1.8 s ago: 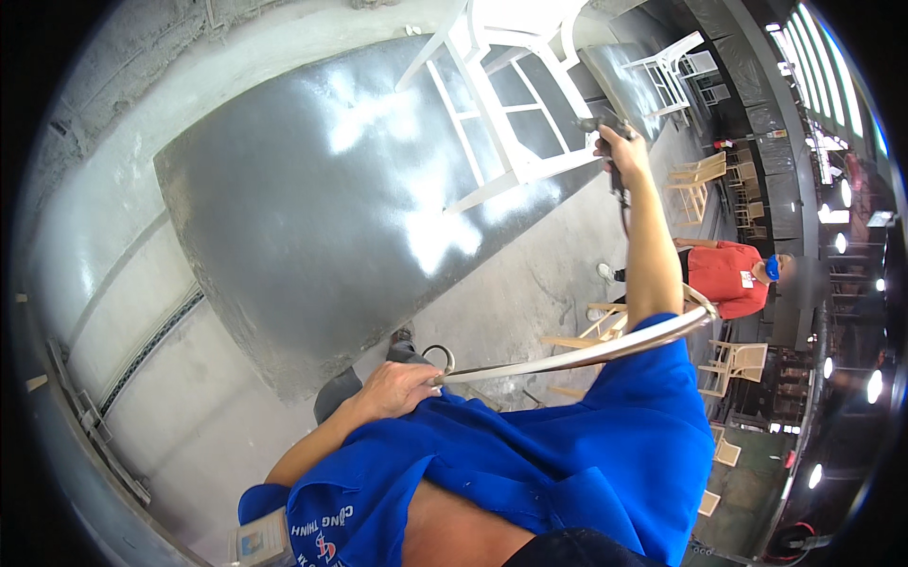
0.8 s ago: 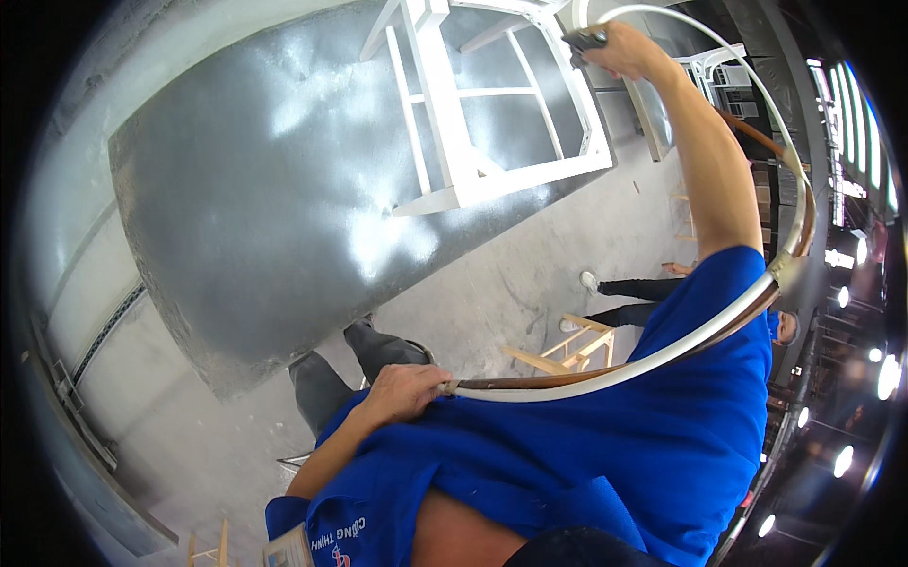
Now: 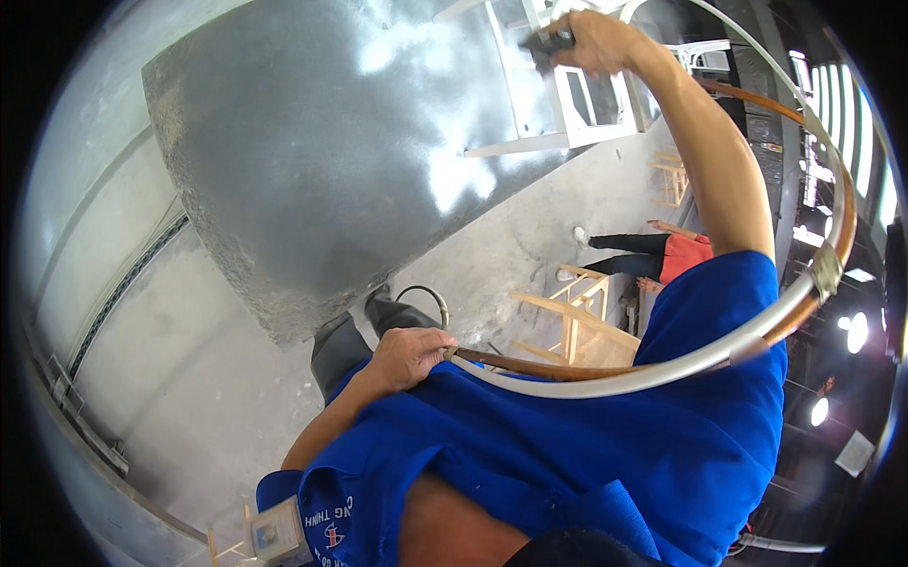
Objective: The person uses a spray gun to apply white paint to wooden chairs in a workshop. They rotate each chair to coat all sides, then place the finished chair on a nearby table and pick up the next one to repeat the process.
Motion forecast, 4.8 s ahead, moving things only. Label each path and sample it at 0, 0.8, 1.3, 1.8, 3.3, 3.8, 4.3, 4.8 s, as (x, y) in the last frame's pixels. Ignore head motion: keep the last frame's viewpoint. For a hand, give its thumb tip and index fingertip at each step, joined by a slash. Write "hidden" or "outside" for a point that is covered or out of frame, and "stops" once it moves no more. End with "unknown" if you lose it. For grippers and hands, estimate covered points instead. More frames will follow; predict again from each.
spray gun: (550, 44) outside (494, 82) (537, 261) (508, 127) (161, 228) (70, 366) (49, 394)
white and brown spray hose: (695, 361) (567, 286) (603, 464) (507, 407) (403, 319) (220, 423) (169, 430) (168, 433)
left hand: (448, 356)/(454, 343) (396, 385)/(394, 370) (405, 389)/(409, 380) (418, 389)/(421, 382) (319, 402)/(311, 387) (217, 466)/(210, 463) (194, 479)/(191, 476) (174, 477)/(170, 474)
right hand: (561, 60)/(546, 44) outside (490, 96)/(484, 80) (532, 263)/(539, 249) (489, 128)/(493, 117) (152, 216)/(146, 211) (56, 364)/(55, 356) unknown

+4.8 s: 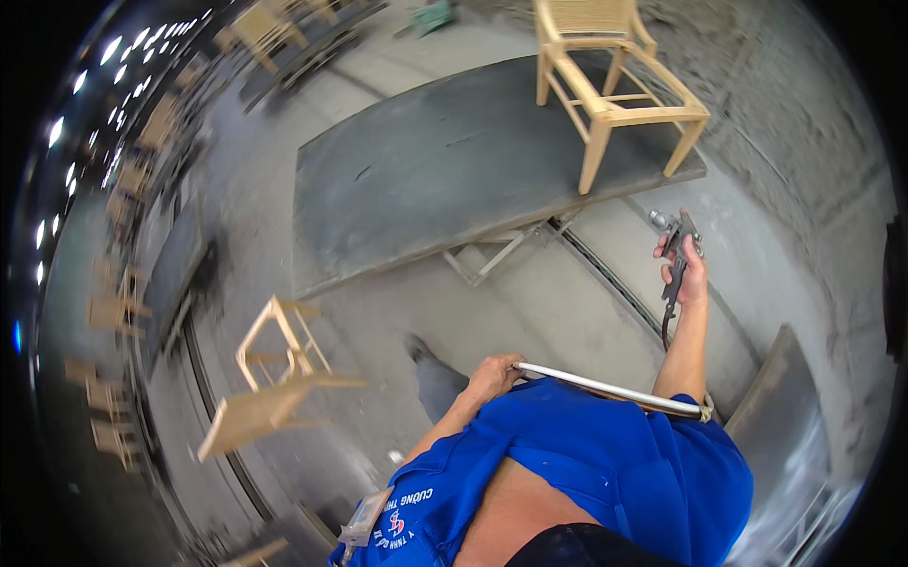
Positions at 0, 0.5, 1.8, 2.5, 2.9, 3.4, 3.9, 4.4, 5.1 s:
spray gun: (677, 241) (681, 378) (529, 325) (567, 331) (520, 313) (626, 327) (792, 208) (762, 183) (855, 173)
wooden chair with woven back: (613, 78) (613, 78) (478, 69) (559, 68) (665, 80) (831, 119) (833, 78) (801, 55) hidden
white and brown spray hose: (624, 394) (513, 460) (575, 431) (626, 375) (636, 328) (490, 523) (659, 410) (684, 372) (806, 414)
left hand: (522, 372)/(524, 365) (491, 244)/(495, 213) (439, 157)/(425, 154) (568, 199)/(561, 210) (523, 92)/(532, 95) (669, 162)/(642, 166) outside/(721, 23) outside/(737, 6) (773, 6)/outside
right hand: (689, 234)/(677, 219) (673, 376)/(709, 354) (512, 322)/(556, 317) (559, 324)/(592, 324) (507, 313)/(530, 307) (612, 310)/(643, 305) (794, 197)/(797, 206) (765, 167)/(763, 177) (855, 163)/(860, 168)

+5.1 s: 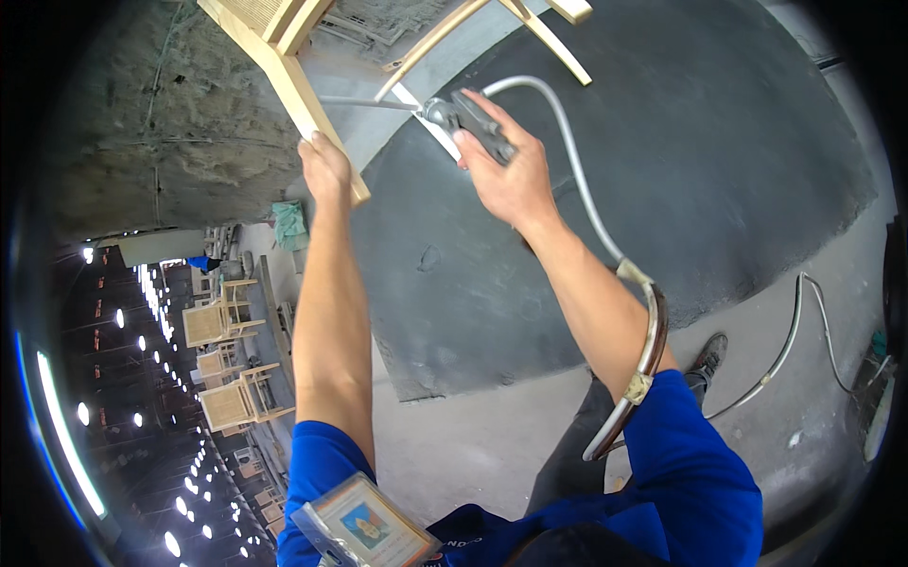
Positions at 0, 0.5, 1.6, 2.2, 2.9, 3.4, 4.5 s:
spray gun: (471, 122) (436, 73) (343, 35) (531, 103) (491, 76) (606, 70) outside
wooden chair with woven back: (355, 35) (351, 37) outside outside outside outside outside
white and brown spray hose: (653, 326) (622, 296) (754, 314) (685, 313) (581, 243) (613, 288) (801, 176)
left hand: (316, 130)/(313, 136) (339, 146)/(325, 152) (386, 134)/(356, 141) (362, 98)/(338, 106) (344, 76)/(333, 82) (337, 72)/(335, 80) (379, 131)/(341, 135)
right hand: (457, 136)/(465, 94) (425, 82)/(433, 64) (327, 63)/(297, 3) (525, 130)/(521, 79) (488, 85)/(489, 64) (598, 68)/(619, 61) outside

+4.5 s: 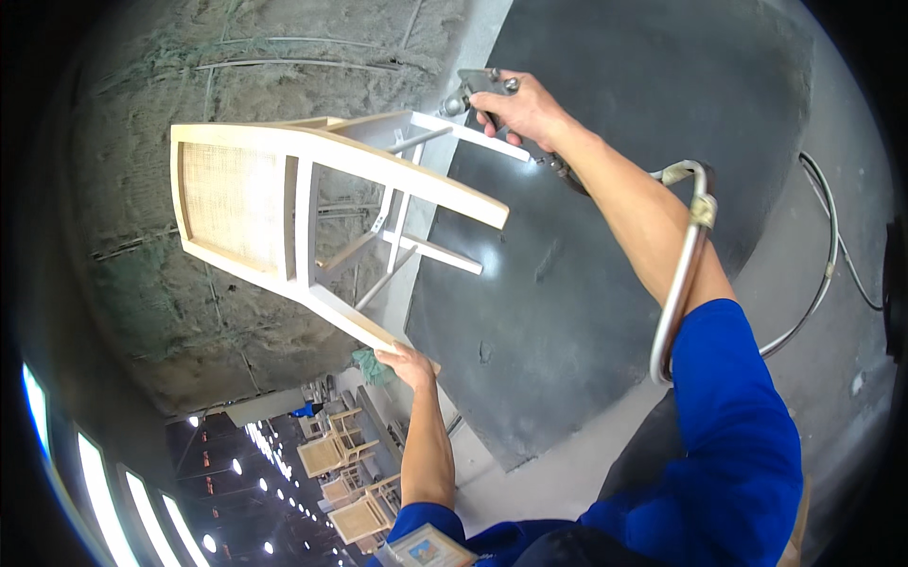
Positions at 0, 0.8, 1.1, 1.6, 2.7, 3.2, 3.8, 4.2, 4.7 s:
spray gun: (485, 92) (487, 53) (409, 33) outside (182, 276) (281, 329) (389, 293) (382, 331) (211, 352)
wooden chair with woven back: (333, 213) (327, 190) (322, 184) (312, 192) (324, 171) (337, 174) (351, 159) (340, 149) (331, 180)
white and brown spray hose: (699, 227) (742, 181) (777, 160) (702, 29) (257, 515) (333, 532) (321, 381) (428, 537) outside
left hand: (392, 343)/(372, 349) (389, 349)/(371, 357) (393, 348)/(370, 355) (416, 340)/(393, 347) (446, 253)/(440, 254) (411, 228)/(420, 229) (402, 222)/(411, 216) (401, 195)/(413, 192) (415, 231)/(420, 230)
right hand: (473, 99)/(470, 88) (482, 52)/(472, 45) (391, 32)/(397, 37) (242, 15)/outside (190, 272)/(174, 282) (288, 337)/(283, 321) (396, 298)/(391, 290) (388, 337)/(378, 325) (252, 372)/(187, 293)

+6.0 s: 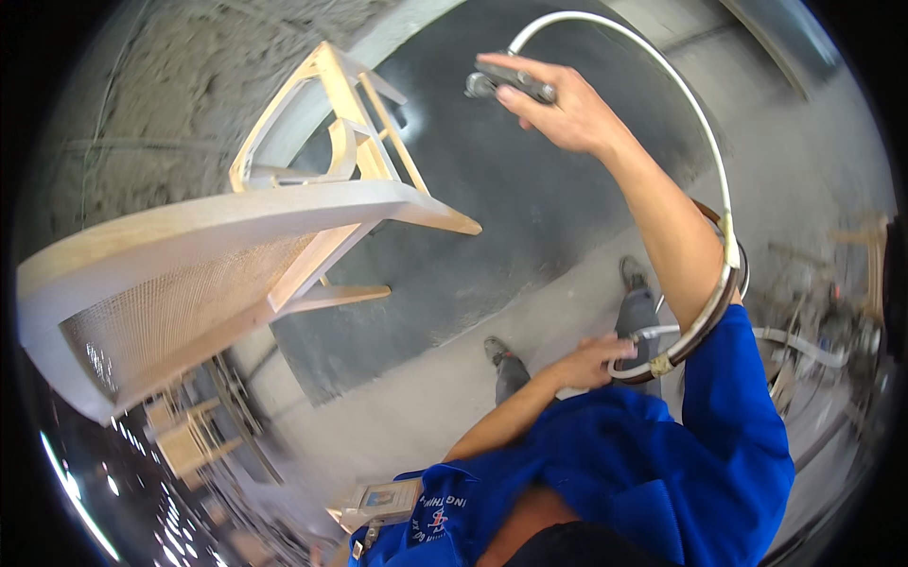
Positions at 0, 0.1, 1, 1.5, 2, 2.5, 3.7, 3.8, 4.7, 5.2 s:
spray gun: (508, 82) (474, 38) outside (617, 176) (648, 224) (594, 311) (429, 416) (412, 452) (397, 492) (435, 496)
white and brown spray hose: (702, 319) (714, 258) (759, 227) (702, 308) (638, 470) (543, 529) (362, 497) (358, 505) (359, 527) (421, 519)
left hand: (602, 378)/(631, 347) (635, 356)/(647, 330) (663, 356)/(657, 340) (631, 388)/(623, 367) (557, 479)/(555, 479) (477, 520)/(471, 521) (330, 487)/(327, 483) (326, 492)/(324, 489) (330, 504)/(329, 506) (370, 497)/(378, 496)
right hand: (500, 92)/(482, 60) (461, 49)/(447, 24) outside (607, 167)/(602, 169) (661, 233)/(650, 187) (595, 307)/(596, 297) (424, 424)/(434, 409) (406, 458)/(416, 442) (396, 506)/(407, 488) (424, 505)/(434, 480)

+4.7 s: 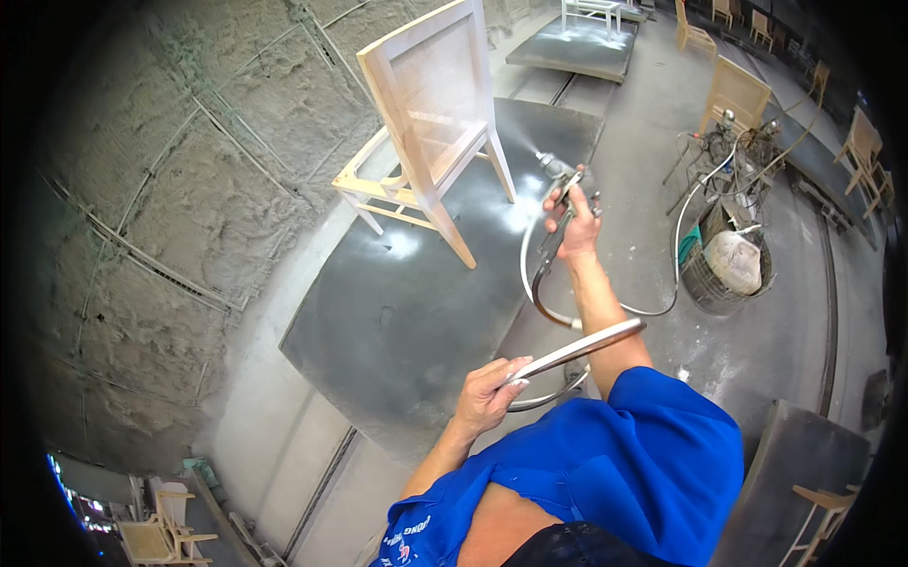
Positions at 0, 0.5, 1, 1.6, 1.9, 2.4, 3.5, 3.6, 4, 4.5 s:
spray gun: (567, 181) (575, 143) (555, 117) (558, 236) (560, 216) (473, 285) (412, 196) (412, 193) (457, 237) (401, 207)
white and brown spray hose: (579, 347) (619, 333) (641, 284) (575, 296) (588, 367) (520, 360) (474, 379) (470, 378) (450, 374) (448, 347)
left hand: (525, 381)/(529, 356) (559, 371)/(566, 345) (579, 322)/(578, 316) (552, 356)/(550, 352) (509, 370)/(509, 362) (450, 417)/(447, 405) (414, 441)/(414, 432) (412, 440)/(412, 431) (405, 423)/(403, 414) (415, 417)/(414, 413)
right hand: (574, 182)/(569, 174) (576, 144)/(568, 138) (555, 116)/(549, 121) (553, 236)/(552, 235) (564, 220)/(559, 211) (485, 296)/(466, 279) (404, 205)/(409, 184) (402, 203)/(409, 183) (448, 240)/(459, 224) (394, 214)/(401, 199)

